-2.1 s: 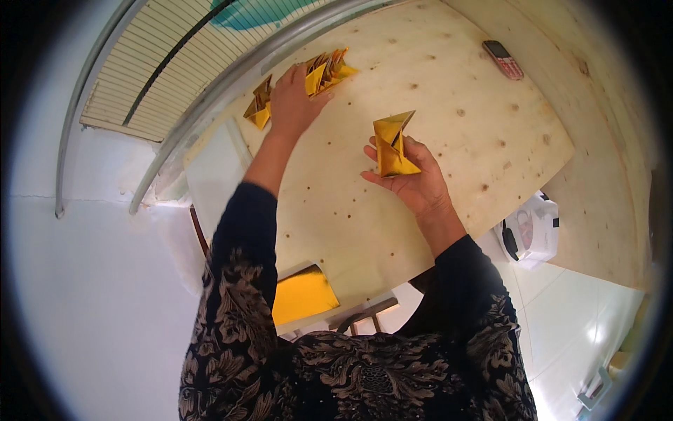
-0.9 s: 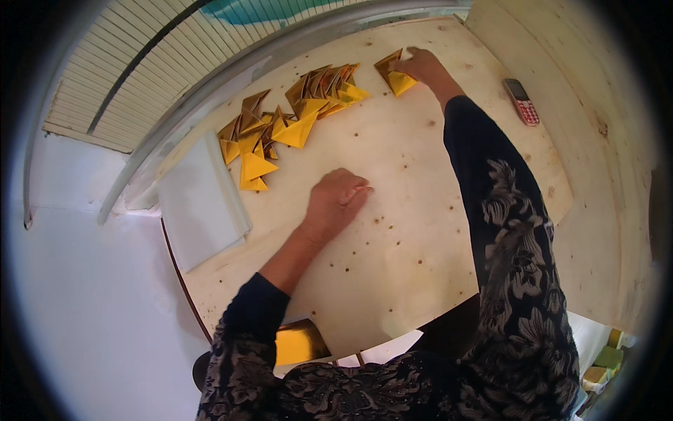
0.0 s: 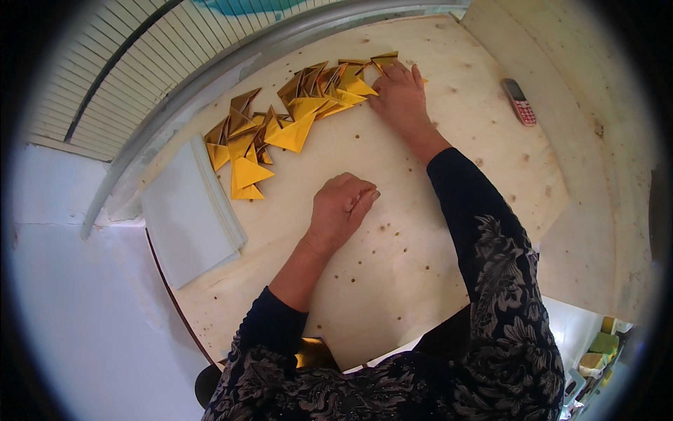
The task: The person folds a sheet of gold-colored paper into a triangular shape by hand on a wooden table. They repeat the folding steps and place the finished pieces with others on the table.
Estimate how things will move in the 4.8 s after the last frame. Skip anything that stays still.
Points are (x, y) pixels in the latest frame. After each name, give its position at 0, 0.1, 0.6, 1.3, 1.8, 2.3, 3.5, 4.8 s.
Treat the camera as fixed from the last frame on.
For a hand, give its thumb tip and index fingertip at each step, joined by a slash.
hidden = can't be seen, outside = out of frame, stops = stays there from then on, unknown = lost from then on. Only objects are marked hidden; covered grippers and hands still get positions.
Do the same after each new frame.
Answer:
bunch of folded gold paper pieces: (324, 88) (324, 88) (322, 89) (299, 89) (304, 95) (319, 86) (313, 92) (284, 102)
right hand: (374, 96)/(377, 87) (381, 93)/(383, 84) (352, 95)/(358, 90) (331, 104)/(330, 94) (332, 103)/(336, 91) (359, 87)/(364, 74) (345, 85)/(357, 83) (304, 101)/(309, 85)

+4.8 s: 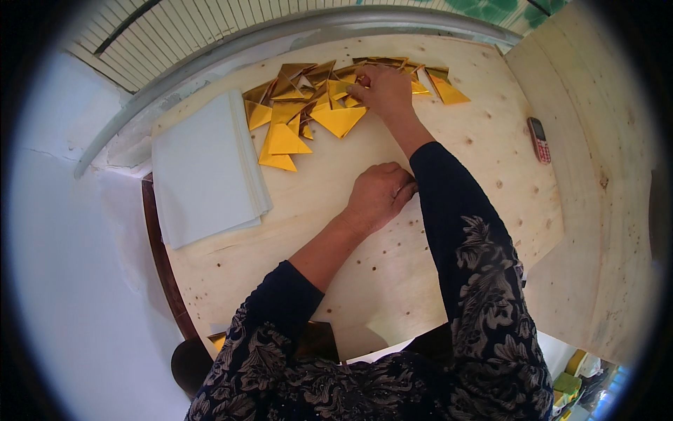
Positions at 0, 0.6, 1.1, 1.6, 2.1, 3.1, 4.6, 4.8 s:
bunch of folded gold paper pieces: (352, 80) (373, 80) stops
folded gold paper piece: (338, 119) (333, 119) (367, 95) hidden hidden hidden hidden hidden
left hand: (410, 188)/(408, 183) (417, 185)/(410, 185) (416, 186)/(411, 184) (407, 188)/(406, 177) (415, 188)/(409, 179) (415, 186)/(408, 181) (419, 184)/(415, 168) (416, 181)/(416, 168)
right hand: (352, 87)/(360, 73) (342, 119)/(356, 103) (383, 86)/(390, 79) (333, 99)/(334, 94) (307, 92)/(328, 91) (339, 121)/(351, 113) (289, 110)/(302, 108) (288, 113)/(300, 109)

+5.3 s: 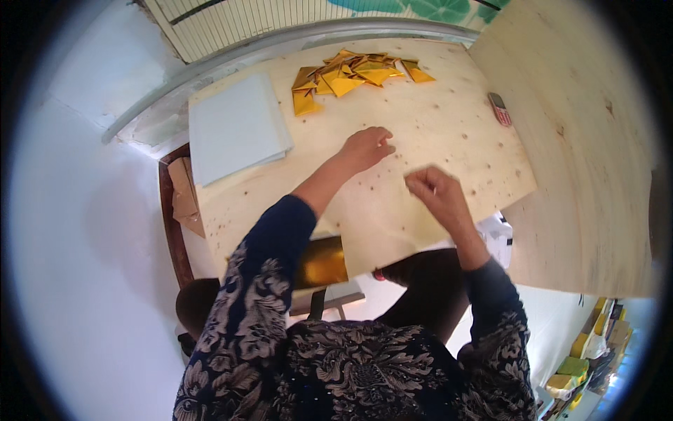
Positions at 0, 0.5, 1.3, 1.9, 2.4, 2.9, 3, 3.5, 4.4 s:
gold foil paper sheet: (318, 263) (318, 263) (288, 254) (281, 256) (284, 256) (291, 253) (290, 254) (290, 252) (284, 259)
left hand: (390, 150)/(387, 141) (223, 274)/(220, 261) (282, 250)/(257, 225) (267, 256)/(238, 240) (271, 258)/(244, 238) (283, 254)/(257, 231) (279, 256)/(251, 233) (275, 253)/(249, 231) (322, 280)/(325, 271)
right hand: (408, 181)/(410, 178) (367, 261)/(367, 250) (290, 255)/(297, 222) (283, 249)/(281, 219) (299, 251)/(306, 219) (305, 249)/(309, 220) (313, 249)/(319, 220) (311, 291)/(301, 269) (352, 275)/(342, 274)

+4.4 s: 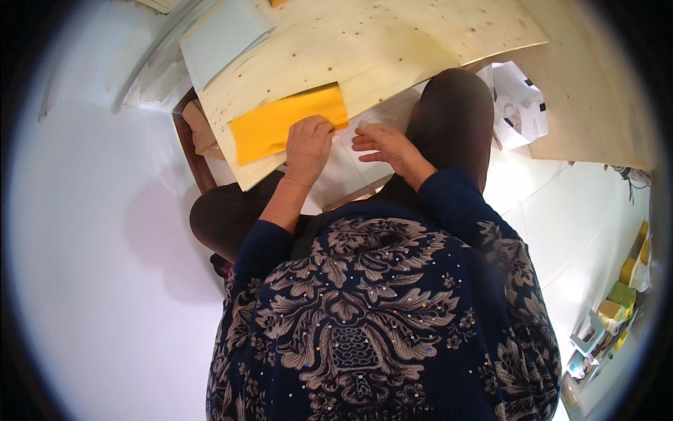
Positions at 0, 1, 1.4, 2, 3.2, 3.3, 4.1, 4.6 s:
gold foil paper sheet: (288, 123) (342, 169) (343, 170) (359, 150) (350, 114) (350, 114) (287, 119) (279, 124)
left hand: (333, 138)/(332, 123) (358, 129)/(354, 125) (355, 138)/(350, 131) (340, 150)/(334, 139) (241, 119)/(242, 110) (241, 118)/(241, 109) (235, 132)/(232, 134) (323, 102)/(302, 82)
right hand: (361, 122)/(356, 132) (359, 145)/(356, 139) (359, 147)/(360, 145) (380, 125)/(377, 124) (469, 86)/(461, 78) (466, 86)/(458, 77) (317, 78)/(324, 64) (320, 78)/(320, 73)

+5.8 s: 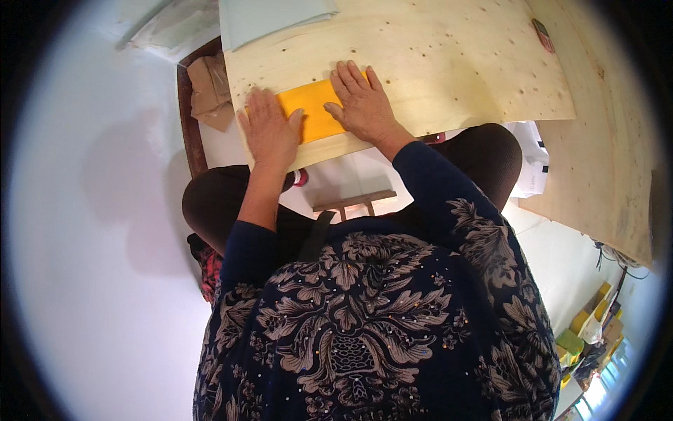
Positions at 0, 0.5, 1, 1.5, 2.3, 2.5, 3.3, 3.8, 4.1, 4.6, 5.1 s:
gold foil paper sheet: (313, 111) (323, 117) (298, 125) (296, 122) stops
left hand: (304, 110)/(275, 86) (293, 118)/(266, 91) (326, 152)/(328, 117) (342, 139)/(335, 135) (326, 124)/(318, 127) (326, 124)/(320, 127) (320, 123)/(317, 127) (320, 124)/(315, 129) (321, 121)/(312, 124) stops
right hand: (329, 105)/(336, 73) (360, 123)/(361, 95) (369, 137)/(361, 121) (370, 129)/(363, 113) (377, 139)/(371, 118) (379, 148)/(371, 124) (371, 150)/(367, 119) (370, 150)/(366, 120) unknown

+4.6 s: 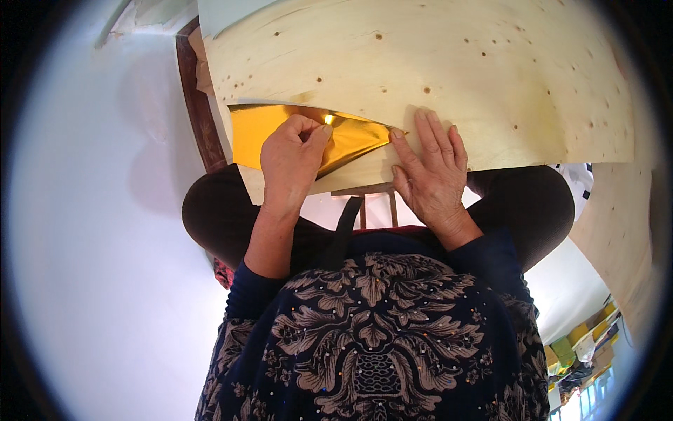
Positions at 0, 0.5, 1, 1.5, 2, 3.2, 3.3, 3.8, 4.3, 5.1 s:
left hand: (324, 126)/(318, 135) (329, 124)/(316, 131) (329, 122)/(316, 130) (334, 123)/(328, 116) (345, 138)/(341, 112) (349, 189)/(340, 154) (344, 193)/(334, 159) (341, 191)/(331, 160) (341, 190)/(332, 161) (336, 185)/(332, 158)

